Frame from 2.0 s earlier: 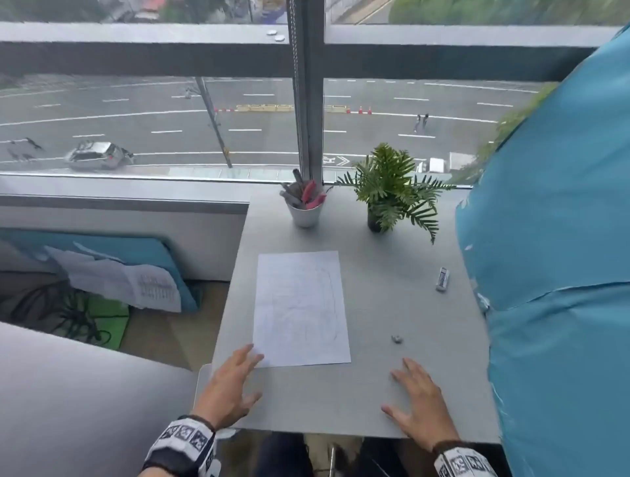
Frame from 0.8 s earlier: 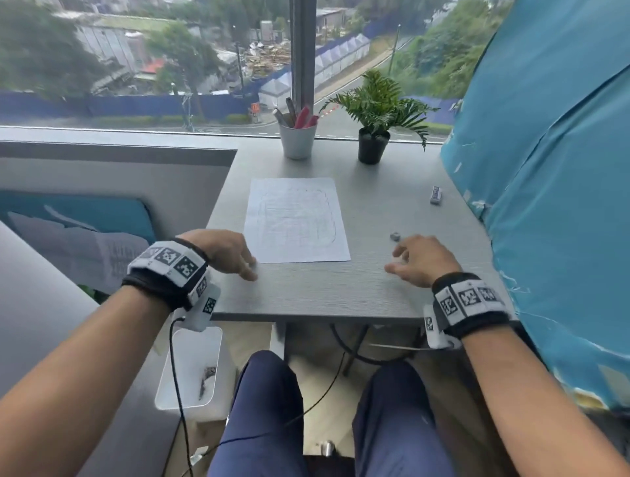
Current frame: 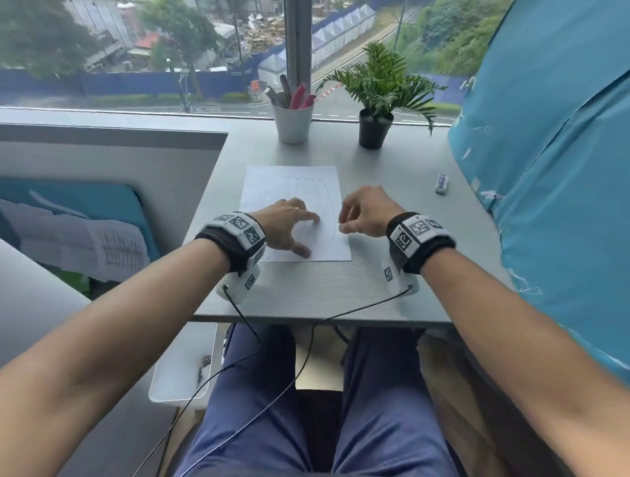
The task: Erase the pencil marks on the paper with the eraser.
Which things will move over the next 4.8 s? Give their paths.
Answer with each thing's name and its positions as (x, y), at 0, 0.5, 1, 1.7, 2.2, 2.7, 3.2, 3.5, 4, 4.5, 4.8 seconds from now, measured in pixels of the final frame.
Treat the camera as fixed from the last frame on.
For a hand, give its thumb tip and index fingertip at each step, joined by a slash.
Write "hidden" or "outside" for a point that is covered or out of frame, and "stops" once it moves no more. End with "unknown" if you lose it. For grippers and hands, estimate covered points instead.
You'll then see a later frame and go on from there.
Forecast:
left hand: (311, 256)/(316, 218) (319, 264)/(331, 214) (314, 267)/(331, 215) (305, 272)/(332, 221) (306, 267)/(324, 211) (305, 267)/(328, 205) (301, 270)/(331, 211) (297, 272)/(330, 208) (294, 272)/(330, 208) (291, 274)/(330, 212) (319, 253)/(333, 213)
right hand: (344, 230)/(346, 226) (327, 249)/(327, 246) (328, 245)/(330, 242) (329, 240)/(332, 236) (333, 234)/(335, 228) (329, 227)/(329, 224) (323, 238)/(326, 234) (322, 243)/(327, 238) (333, 224)/(336, 221) (328, 239)/(329, 236) (344, 217)/(345, 214)

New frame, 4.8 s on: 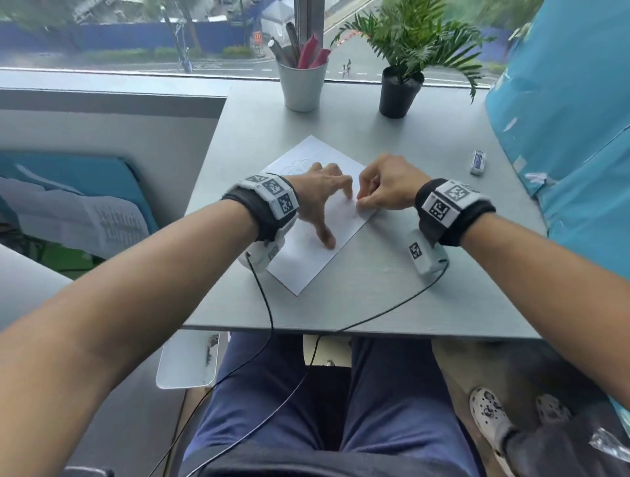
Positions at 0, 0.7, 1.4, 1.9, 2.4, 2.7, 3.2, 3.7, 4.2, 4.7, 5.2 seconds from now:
left hand: (334, 251)/(349, 202) (323, 258)/(358, 190) (332, 248)/(360, 199) (341, 251)/(355, 196) (340, 254)/(356, 198) (337, 262)/(360, 202) (328, 270)/(355, 197) (321, 273)/(353, 194) (312, 277)/(354, 200) (310, 277)/(353, 198) (340, 264)/(356, 191)
right hand: (363, 207)/(364, 204) (347, 233)/(349, 230) (374, 193)/(376, 191) (351, 221)/(354, 221) (357, 211)/(361, 207) (355, 215)/(360, 211) (340, 239)/(346, 237) (346, 229)/(349, 226) (354, 221)/(355, 217) (341, 252)/(346, 250) (362, 212)/(365, 211)

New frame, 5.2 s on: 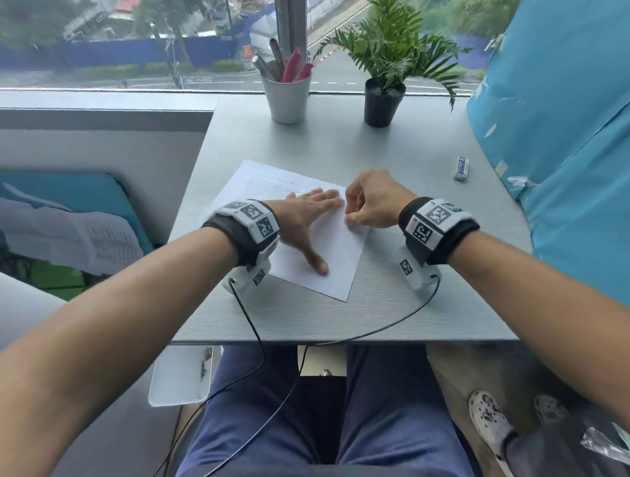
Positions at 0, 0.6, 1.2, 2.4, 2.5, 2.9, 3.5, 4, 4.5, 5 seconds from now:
white paper sheet with pencil marks: (287, 225) (289, 228) (289, 228) (289, 229) (289, 230) (289, 230) (289, 238) (291, 231) stops
left hand: (328, 272)/(342, 199) (321, 280)/(345, 205) (315, 282)/(346, 205) (300, 288)/(350, 211) (300, 289)/(349, 213) (298, 288)/(346, 216) (300, 280)/(335, 215) (323, 298)/(346, 221) (323, 297)/(342, 216) (321, 298)/(342, 218)
right hand: (349, 220)/(352, 218) (323, 256)/(327, 253) (339, 238)/(341, 236) (359, 215)/(362, 211) (347, 231)/(350, 229) (333, 261)/(336, 260) (343, 264)/(349, 263) (326, 276)/(329, 277) (337, 251)/(341, 248) (338, 251)/(342, 248)

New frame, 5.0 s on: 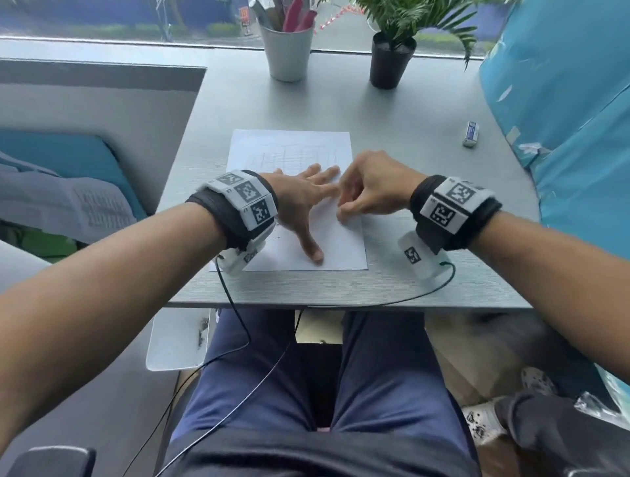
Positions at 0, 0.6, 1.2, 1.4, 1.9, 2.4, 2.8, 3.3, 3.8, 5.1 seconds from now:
white paper sheet with pencil marks: (290, 195) (296, 193) (313, 189) (314, 189) (315, 192) (315, 192) (314, 192) (313, 192) (311, 188) (303, 196)
left hand: (321, 263)/(344, 183) (308, 261)/(347, 184) (320, 257)/(351, 198) (319, 259)/(353, 179) (311, 263)/(355, 187) (312, 264)/(359, 180) (307, 264)/(359, 180) (326, 252)/(359, 182) (345, 233)/(362, 195) (347, 235)/(374, 174)
right hand: (339, 215)/(344, 212) (344, 214)/(348, 213) (332, 228)/(336, 230) (355, 193)/(357, 192) (344, 226)/(345, 225) (366, 183)/(370, 180) (377, 177)/(379, 174) (376, 185)/(376, 184) (346, 206)/(346, 205) (374, 194)/(373, 194)

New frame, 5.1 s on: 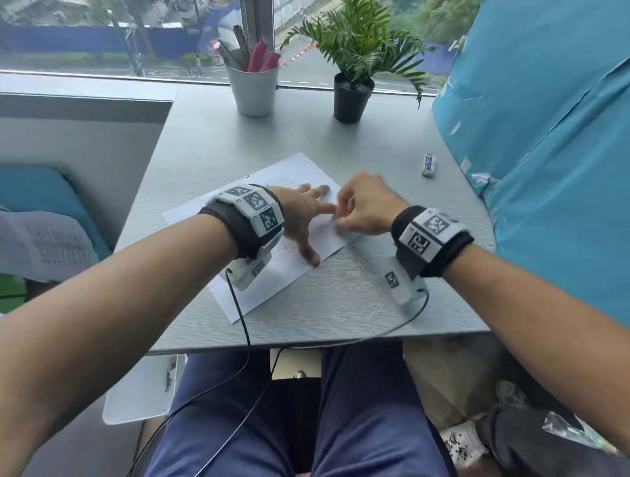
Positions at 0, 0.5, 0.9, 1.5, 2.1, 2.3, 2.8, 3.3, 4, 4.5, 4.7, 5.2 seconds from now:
white paper sheet with pencil marks: (271, 229) (270, 230) (261, 233) (260, 211) (267, 208) (269, 208) (268, 209) (270, 208) (270, 207) (272, 205) stops
left hand: (316, 267)/(341, 205) (310, 269)/(341, 206) (296, 274)/(341, 226) (287, 267)/(308, 220) (305, 285)/(314, 210) (301, 288)/(316, 213) (302, 289)/(317, 207) (302, 288)/(319, 205) (304, 292)/(322, 213) (317, 263)/(326, 199) (328, 245)/(333, 189) (325, 248)/(339, 187)
right hand: (341, 225)/(340, 225) (340, 236)/(340, 234) (346, 240)/(351, 237) (321, 249)/(328, 243) (316, 230)/(315, 231) (308, 258)/(307, 256) (326, 221)/(325, 220) (313, 247)/(314, 248) (310, 244)/(311, 244) (340, 203)/(341, 198) (340, 204)/(343, 199) (347, 197)/(349, 193)

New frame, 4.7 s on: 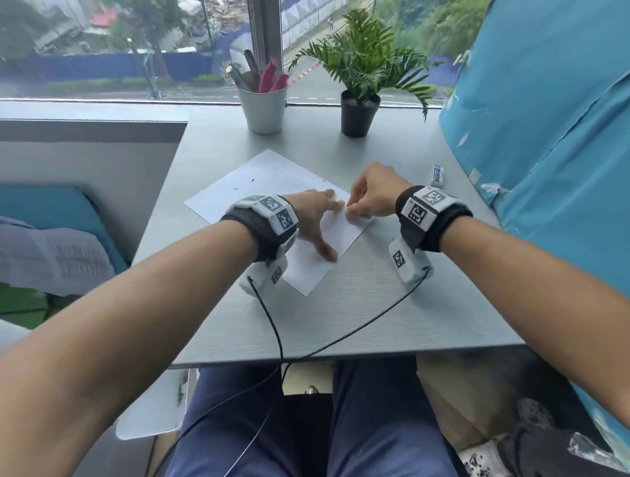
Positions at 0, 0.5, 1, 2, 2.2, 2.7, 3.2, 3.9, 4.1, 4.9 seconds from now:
white paper sheet with pencil marks: (285, 215) (284, 215) (285, 216) (275, 223) (276, 224) (274, 225) (272, 228) (276, 231) stops
left hand: (338, 257)/(342, 202) (335, 260)/(348, 200) (333, 261)/(347, 198) (324, 260)/(342, 215) (325, 258)/(342, 209) (326, 259)/(342, 211) (332, 260)/(343, 212) (334, 262)/(344, 209) (335, 263)/(344, 211) (334, 263)/(341, 203)
right hand: (349, 217)/(352, 212) (356, 210)/(358, 206) (344, 224)/(345, 222) (351, 214)/(351, 213) (346, 219)/(347, 217) (338, 240)/(339, 238) (338, 240)/(337, 239) (342, 227)/(345, 223) (330, 247)/(331, 243) (336, 231)/(337, 227)

